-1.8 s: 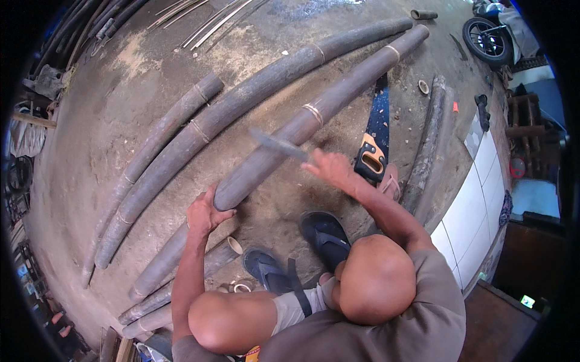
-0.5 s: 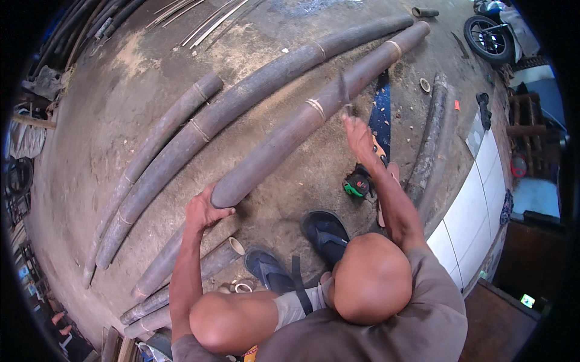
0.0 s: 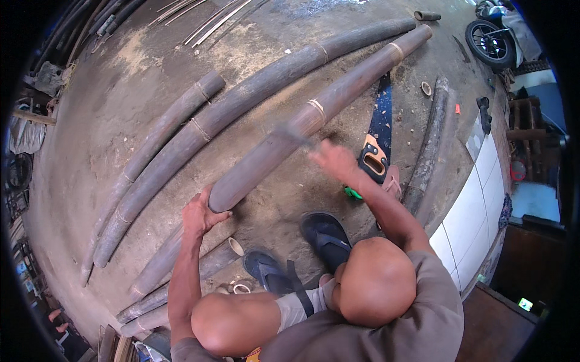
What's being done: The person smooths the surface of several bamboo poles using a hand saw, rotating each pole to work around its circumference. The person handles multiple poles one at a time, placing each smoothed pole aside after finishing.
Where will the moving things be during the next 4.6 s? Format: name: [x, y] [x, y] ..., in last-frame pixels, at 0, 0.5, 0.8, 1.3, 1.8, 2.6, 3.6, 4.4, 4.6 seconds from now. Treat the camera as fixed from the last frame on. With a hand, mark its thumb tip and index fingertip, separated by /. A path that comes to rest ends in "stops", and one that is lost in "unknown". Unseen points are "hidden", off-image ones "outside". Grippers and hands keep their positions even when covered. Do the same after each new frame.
long brown bamboo pole: [291, 134] [295, 132] [294, 132] [295, 128] [301, 126] [292, 126] [291, 125] [300, 123] [299, 123]
long steel knife: [297, 138] [314, 123] [295, 137] [321, 112] [361, 92] [324, 108] [299, 116] [357, 89] [335, 91]
right hand: [315, 152]/[322, 146] [332, 138]/[331, 133] [313, 154]/[328, 150] [337, 131]/[341, 125] [351, 131]/[345, 121] [324, 135]/[336, 129] [311, 140]/[327, 136] [346, 126]/[350, 118] [337, 122]/[350, 123]

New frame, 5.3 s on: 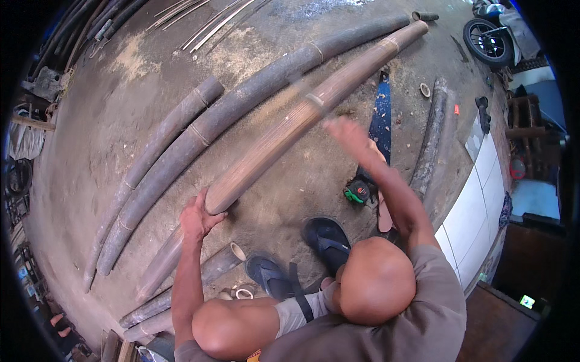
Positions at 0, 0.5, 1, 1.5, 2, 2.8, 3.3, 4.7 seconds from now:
long brown bamboo pole: [289, 128] [300, 126] [292, 126] [290, 123] [288, 126] [292, 120] [293, 119] [288, 115]
long steel knife: [314, 105] [353, 89] [320, 112] [296, 133] [296, 110] [334, 82] [322, 88] [331, 80]
left hand: [224, 217]/[205, 188] [232, 216]/[213, 186] [224, 215]/[207, 187] [224, 216]/[205, 187] [223, 216]/[203, 187] [225, 213]/[205, 185] [223, 211]/[205, 184] [212, 203]/[202, 185]
right hand: [333, 130]/[328, 122] [343, 123]/[355, 123] [323, 139]/[333, 135] [315, 148]/[329, 141] [315, 135]/[323, 128] [333, 122]/[340, 115] [340, 120]/[332, 110] [320, 112]/[331, 113]

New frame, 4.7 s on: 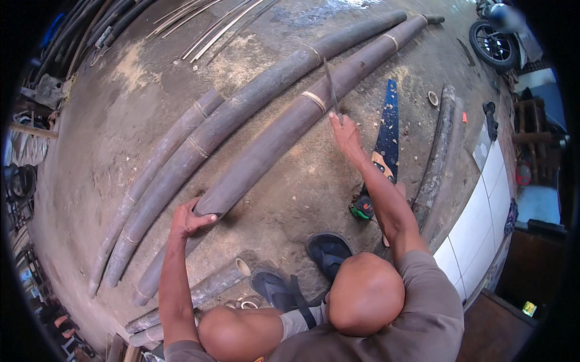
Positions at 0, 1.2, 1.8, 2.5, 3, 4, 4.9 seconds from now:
long brown bamboo pole: [288, 129] [298, 139] [284, 165] [318, 142] [315, 141] [323, 141] [314, 143]
long steel knife: [333, 91] [345, 116] [330, 136] [324, 135] [317, 148] [355, 110] [306, 146]
left hand: [215, 220]/[204, 201] [210, 256]/[190, 234] [216, 261]/[196, 237] [249, 235]/[229, 211] stops
right hand: [322, 126]/[333, 125] [337, 147]/[347, 146] [334, 164]/[342, 165] [334, 164]/[344, 158] [333, 165]/[339, 159] [344, 147]/[356, 145] [327, 170]/[334, 159]

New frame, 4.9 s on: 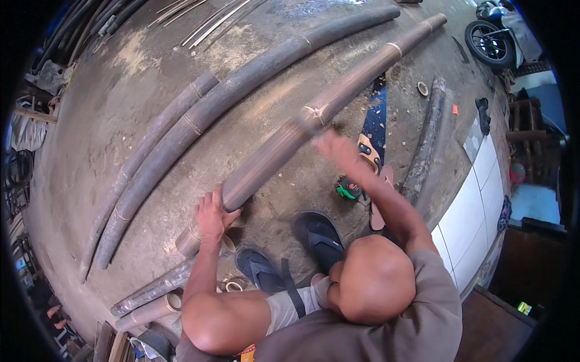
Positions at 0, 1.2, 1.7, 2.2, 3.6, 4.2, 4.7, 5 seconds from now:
long brown bamboo pole: [308, 121] [308, 115] [308, 114] [294, 129] [318, 107] [316, 109] [302, 111] [305, 110]
long steel knife: [301, 125] [298, 127] [323, 108] [348, 88] [330, 105] [349, 86] [295, 122] [282, 143]
right hand: [320, 149]/[327, 140] [322, 138]/[336, 137] [325, 130]/[335, 129] [341, 122]/[348, 121] [334, 128]/[347, 125] [329, 127]/[342, 124] [322, 133]/[323, 126] [319, 143]/[321, 137]

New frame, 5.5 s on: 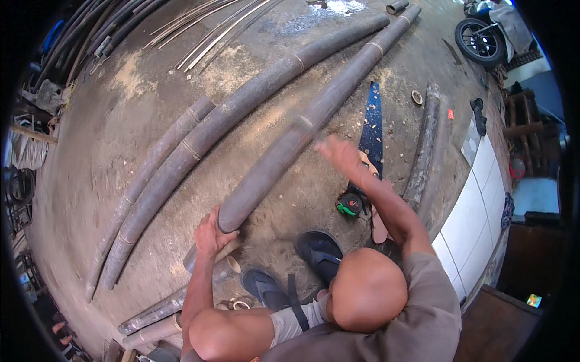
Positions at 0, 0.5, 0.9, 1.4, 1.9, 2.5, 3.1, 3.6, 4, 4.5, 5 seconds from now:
long brown bamboo pole: [301, 131] [305, 130] [302, 131] [305, 128] [305, 126] [303, 126] [298, 126] [288, 124] [299, 122] [289, 121] [290, 119]
long steel knife: [304, 129] [329, 107] [299, 138] [328, 112] [303, 136] [291, 149] [289, 151] [275, 143] [313, 120] [275, 149] [293, 131]
left hand: [237, 235]/[220, 206] [239, 233]/[224, 203] [238, 235]/[216, 208] [236, 233]/[219, 207] [236, 231]/[213, 209] [236, 236]/[216, 210] [233, 237]/[210, 213] [229, 235]/[207, 210] [231, 233]/[207, 209] [226, 237]/[204, 211] [225, 233]/[204, 207]
right hand: [319, 151]/[332, 147] [321, 144]/[332, 140] [322, 155]/[317, 149] [319, 150]/[328, 141] [314, 148]/[327, 145] [311, 156]/[320, 148] [309, 156]/[322, 148] [299, 159]/[310, 149] [314, 145]/[323, 138] [302, 150]/[311, 141] [302, 145]/[313, 140]

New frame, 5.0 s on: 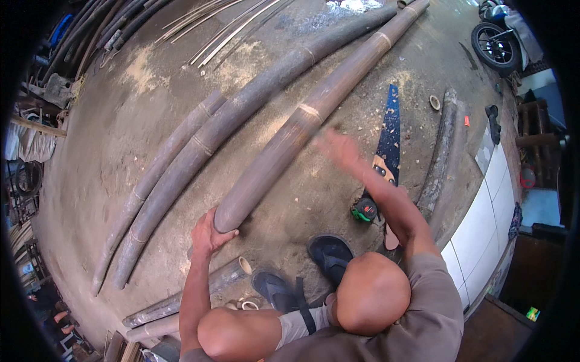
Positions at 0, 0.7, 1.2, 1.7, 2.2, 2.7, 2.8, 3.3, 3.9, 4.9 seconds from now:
long brown bamboo pole: [304, 119] [303, 122] [298, 121] [300, 119] [302, 118] [316, 123] [316, 128] [316, 129] [319, 140] [293, 180]
long steel knife: [306, 132] [318, 116] [288, 142] [308, 124] [333, 97] [378, 167] [378, 185] [377, 182] [378, 194] hidden
left hand: [235, 235]/[214, 208] [239, 241]/[218, 213] [237, 240]/[217, 213] [235, 238]/[219, 211] [230, 235]/[219, 209] [243, 241]/[220, 214] [242, 245]/[220, 218] [226, 256]/[206, 236] [225, 255]/[205, 237] [228, 277]/[200, 270]
right hand: [316, 146]/[327, 141] [329, 135]/[337, 133] [314, 144]/[328, 142] [319, 140]/[330, 135] [320, 130]/[331, 130] [373, 178]/[370, 184] [377, 194]/[373, 199] [377, 200]/[373, 207] [365, 205]/[363, 212] [417, 183]/[416, 187]

